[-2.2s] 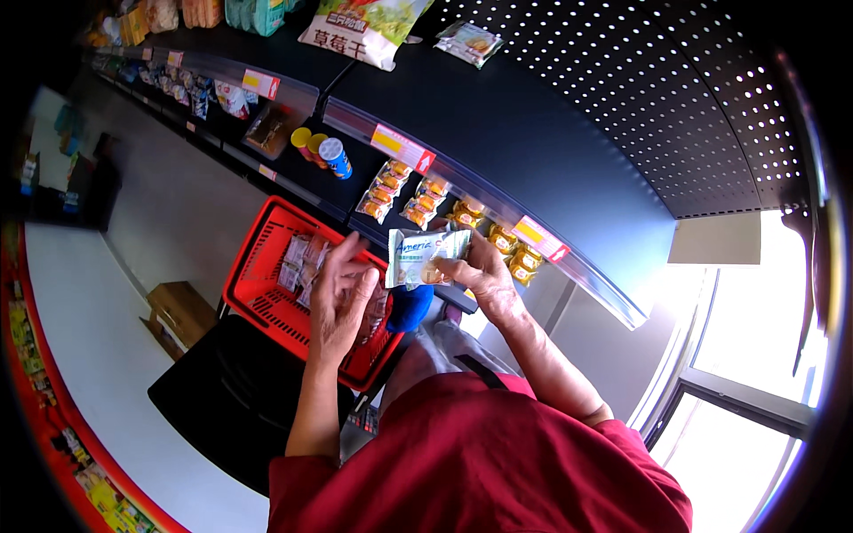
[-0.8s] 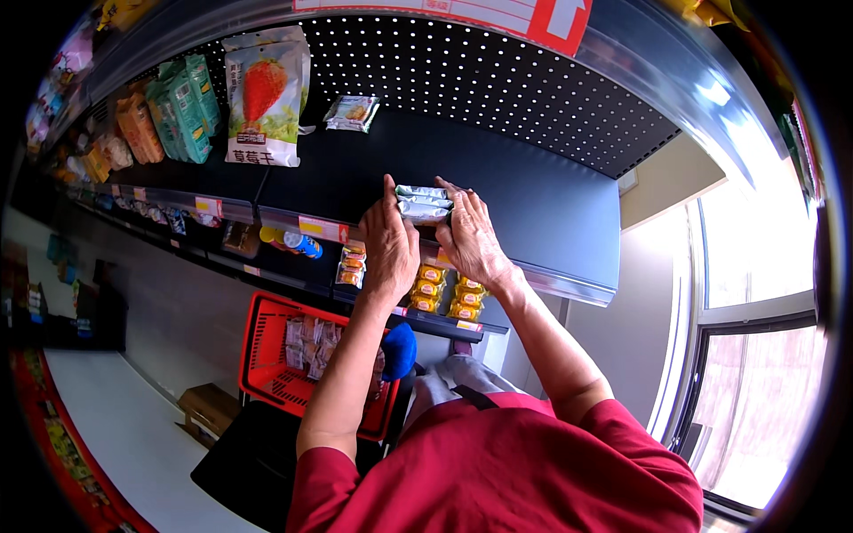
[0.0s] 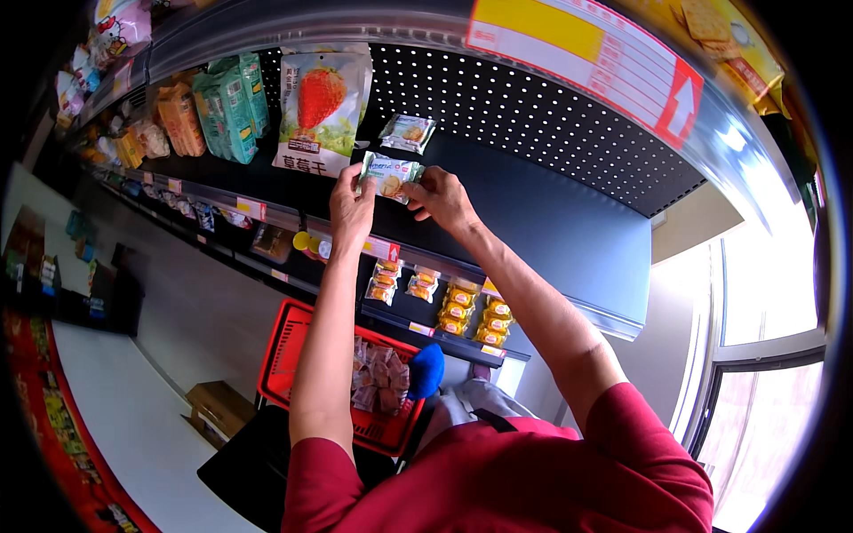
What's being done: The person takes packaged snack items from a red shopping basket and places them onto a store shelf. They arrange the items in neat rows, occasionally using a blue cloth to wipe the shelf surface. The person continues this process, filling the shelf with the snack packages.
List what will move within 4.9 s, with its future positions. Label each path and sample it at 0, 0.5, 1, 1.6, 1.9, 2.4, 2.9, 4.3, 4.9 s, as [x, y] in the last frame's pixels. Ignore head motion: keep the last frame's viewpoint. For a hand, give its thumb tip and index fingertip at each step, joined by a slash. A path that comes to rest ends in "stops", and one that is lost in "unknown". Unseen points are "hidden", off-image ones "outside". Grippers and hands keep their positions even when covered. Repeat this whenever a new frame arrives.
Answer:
stack of green-white snack packets: hidden hidden hidden hidden hidden hidden hidden [353, 362] [461, 263]
left hand: [375, 176]/[367, 162] [376, 167]/[369, 160] [380, 161]/[371, 152] [368, 251]/[356, 233] [390, 373]/[384, 366] [363, 372]/[353, 370] [345, 347]/[351, 360] [345, 372]/[346, 365] [447, 283]/[439, 245]
right hand: [407, 185]/[418, 188] [407, 176]/[417, 180] [411, 169]/[418, 174] [452, 181]/[445, 178] [439, 318]/[431, 313] [438, 389]/[432, 385] [449, 401]/[445, 398] [403, 380]/[397, 358] [476, 284]/[484, 238]

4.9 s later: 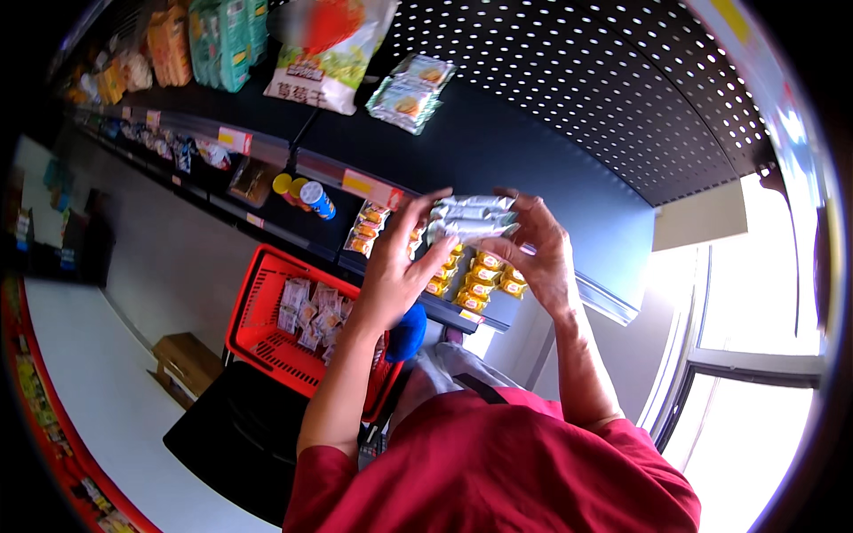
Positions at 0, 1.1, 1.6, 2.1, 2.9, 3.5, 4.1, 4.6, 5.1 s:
stack of green-white snack packets: [472, 219] [499, 184] [379, 142] [377, 144] stops
left hand: [453, 239]/[449, 195] [460, 194]/[463, 150] [351, 140]/[350, 127] [351, 134]/[346, 119] [374, 103]/[379, 84] [381, 106]/[385, 92] [382, 104]/[383, 85] [307, 146]/[311, 136] [352, 349]/[353, 352]
right hand: [484, 244]/[498, 194] [493, 211]/[503, 182] [393, 157]/[408, 153] [389, 156]/[413, 147] [432, 127]/[438, 119] [429, 125]/[433, 112] [430, 126]/[434, 113] [435, 127]/[448, 109] [412, 337]/[419, 343]

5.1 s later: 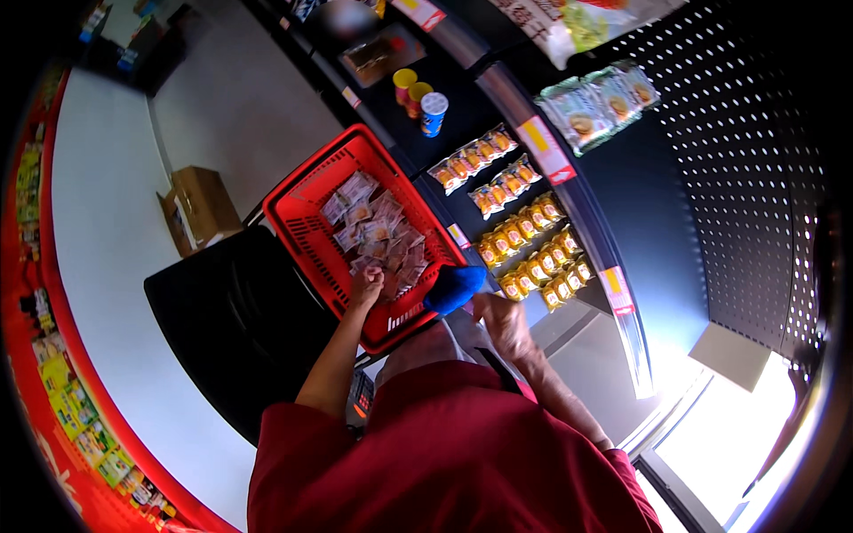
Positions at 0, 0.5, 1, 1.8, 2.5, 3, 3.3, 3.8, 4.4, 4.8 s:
stack of green-white snack packets: hidden hidden hidden [382, 220] [384, 224] [444, 275] [577, 288] [656, 253] [652, 264] [649, 265]
left hand: [381, 270]/[379, 273] [361, 249]/[356, 247] [376, 241]/[370, 223] [387, 222]/[376, 218] [391, 230]/[379, 219] [433, 284]/[425, 253] [560, 303]/[579, 260] [638, 257]/[667, 207] [623, 267]/[648, 231] [613, 255]/[642, 221]
right hand: [477, 302]/[477, 310] [470, 323]/[463, 314] [468, 339]/[462, 332] [466, 342]/[462, 333] [469, 339]/[464, 329] [471, 314]/[487, 263] [570, 310]/[606, 267] [643, 269]/[671, 249] [639, 280]/[669, 253] [640, 279]/[665, 253]

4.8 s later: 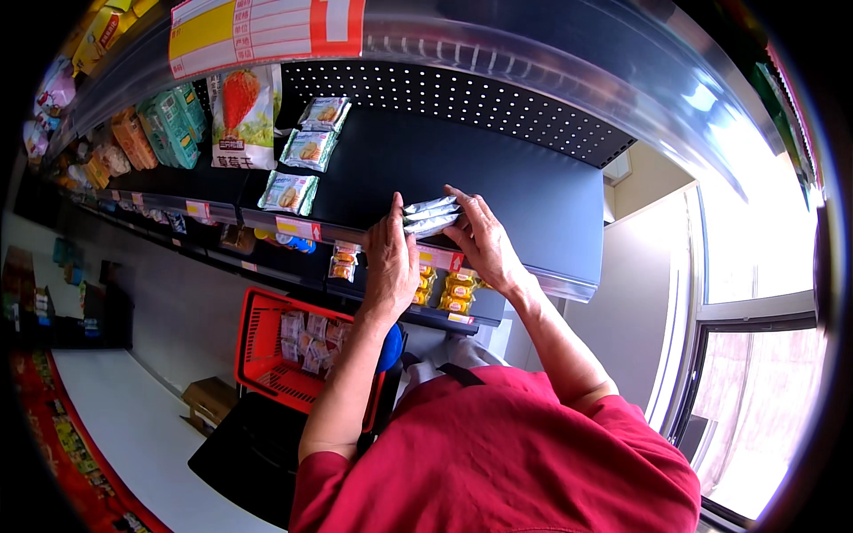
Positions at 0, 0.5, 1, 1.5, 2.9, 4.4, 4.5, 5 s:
stack of green-white snack packets: [432, 216] [415, 180] [392, 137] [407, 138] [395, 119] stops
left hand: [412, 237]/[397, 195] [389, 188]/[377, 158] [366, 123]/[356, 118] [381, 116]/[376, 117] [370, 282]/[355, 261] [360, 378]/[353, 375] [358, 377]/[352, 375] [346, 340]/[345, 343]
right hand: [451, 228]/[449, 188] [434, 190]/[448, 156] [400, 133]/[411, 128] [420, 117]/[427, 112] [423, 145]/[428, 136] [398, 379]/[391, 373] [409, 380]/[405, 376] [425, 376]/[423, 373]

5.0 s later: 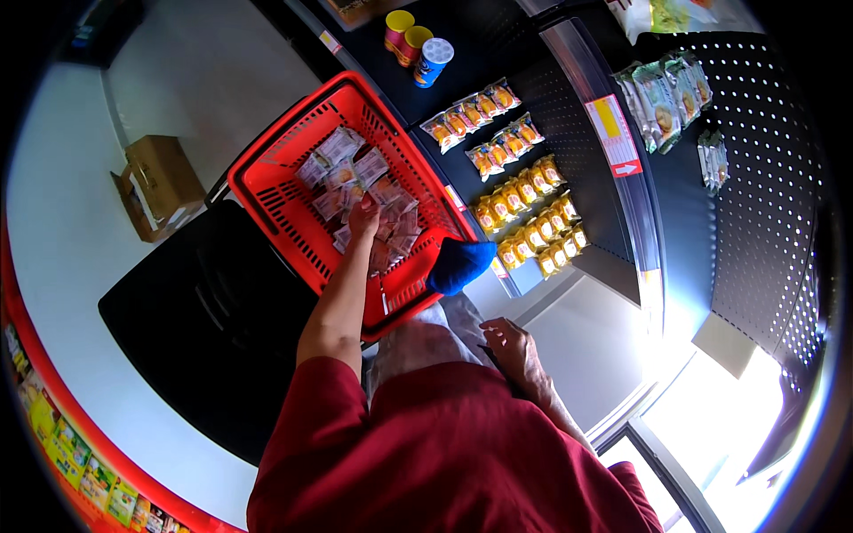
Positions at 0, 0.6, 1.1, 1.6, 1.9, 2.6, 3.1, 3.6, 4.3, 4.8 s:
stack of green-white snack packets: hidden hidden [395, 206] [387, 210] [395, 211] [474, 274] [687, 291] [681, 254] [679, 251] [681, 177]
left hand: [377, 201]/[371, 201] [383, 185]/[370, 185] [400, 200]/[387, 196] [388, 204]/[381, 201] [394, 206]/[384, 202] [450, 267]/[453, 232] [675, 299]/[723, 273] [663, 258]/[701, 223] [660, 247]/[689, 217] [682, 162]/[679, 133]
right hand: [488, 334]/[485, 328] [492, 332]/[488, 326] [488, 328]/[485, 322] [487, 328]/[483, 322] [491, 327]/[488, 319] [505, 296]/[520, 246] [663, 304]/[690, 277] [663, 268]/[681, 251] [670, 271]/[688, 248] [683, 203]/[675, 195]

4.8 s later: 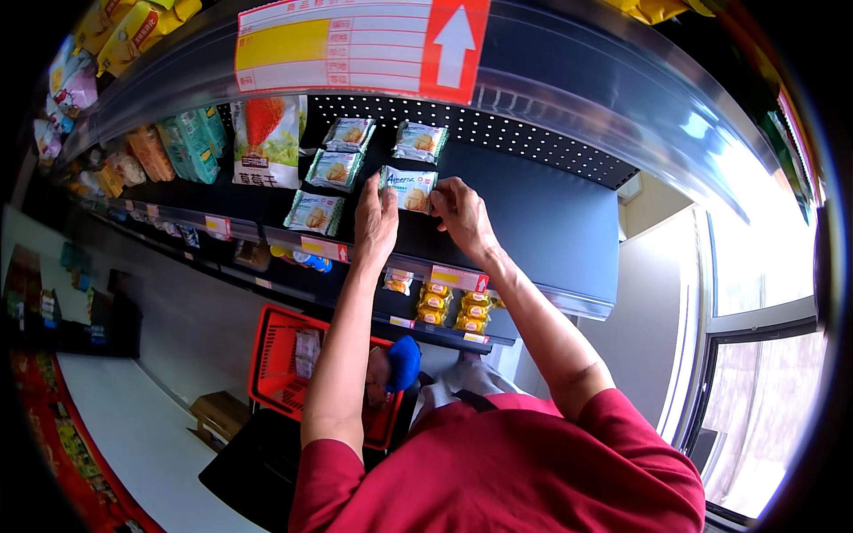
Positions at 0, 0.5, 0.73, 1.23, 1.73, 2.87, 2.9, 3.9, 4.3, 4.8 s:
left hand: [391, 186]/[381, 170] [388, 171]/[378, 158] [388, 172]/[379, 157] [389, 178]/[378, 160] [450, 371]/[451, 358] [383, 386]/[376, 383] [380, 383]/[371, 379] [376, 353]/[373, 355] [388, 355]/[386, 357] [395, 360]/[391, 362]
right hand: [436, 194]/[437, 193] [432, 182]/[432, 188] [431, 183]/[432, 189] [444, 183]/[442, 188] [387, 365]/[392, 348] [493, 382]/[491, 381] [497, 383]/[496, 382] [504, 385]/[505, 388] [500, 383]/[501, 385] [495, 382]/[497, 384]

